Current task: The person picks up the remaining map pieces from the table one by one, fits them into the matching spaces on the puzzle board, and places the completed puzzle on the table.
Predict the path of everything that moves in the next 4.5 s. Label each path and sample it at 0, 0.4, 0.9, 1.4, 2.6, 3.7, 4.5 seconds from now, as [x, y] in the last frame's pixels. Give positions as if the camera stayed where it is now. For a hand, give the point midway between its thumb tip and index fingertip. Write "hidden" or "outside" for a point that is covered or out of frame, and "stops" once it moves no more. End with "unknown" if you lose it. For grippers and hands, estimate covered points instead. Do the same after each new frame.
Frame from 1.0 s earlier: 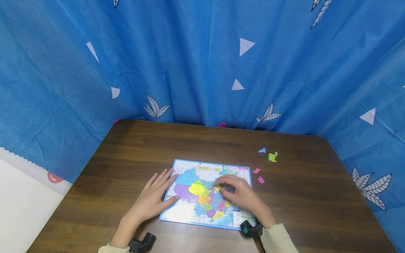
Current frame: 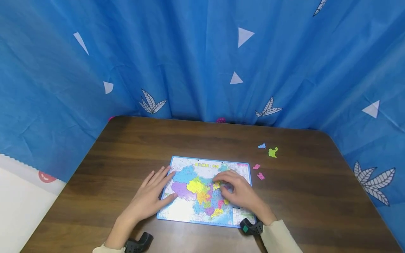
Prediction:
right hand: [215, 187] [215, 187] [216, 187] [215, 188] [207, 188] [206, 189] [206, 193]

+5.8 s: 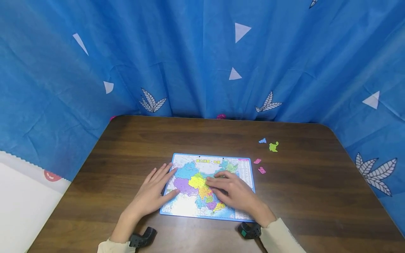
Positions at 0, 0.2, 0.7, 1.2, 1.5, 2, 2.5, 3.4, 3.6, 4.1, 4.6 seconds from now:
yellow map puzzle piece: hidden hidden [219, 181] [218, 180] [221, 181] [222, 180] [221, 179] [223, 179] [223, 179] [224, 181] [231, 180]
right hand: [208, 190] [209, 190] [223, 179] [218, 190] [221, 187] [222, 182] [221, 181] [221, 182] [222, 182] [223, 187] [250, 166]

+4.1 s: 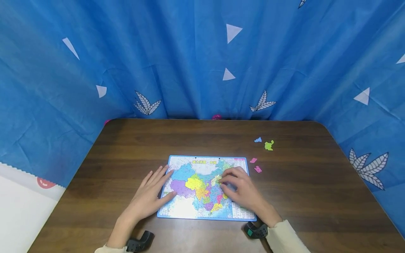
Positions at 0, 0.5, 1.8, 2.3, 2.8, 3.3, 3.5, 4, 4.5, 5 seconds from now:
pink map puzzle piece: [253, 160] hidden [252, 165] [250, 165] [241, 164] [223, 173] [217, 179] stops
right hand: [220, 187] [246, 166] [252, 166] [251, 165] [240, 166] [223, 177] [218, 181] [215, 182] stops

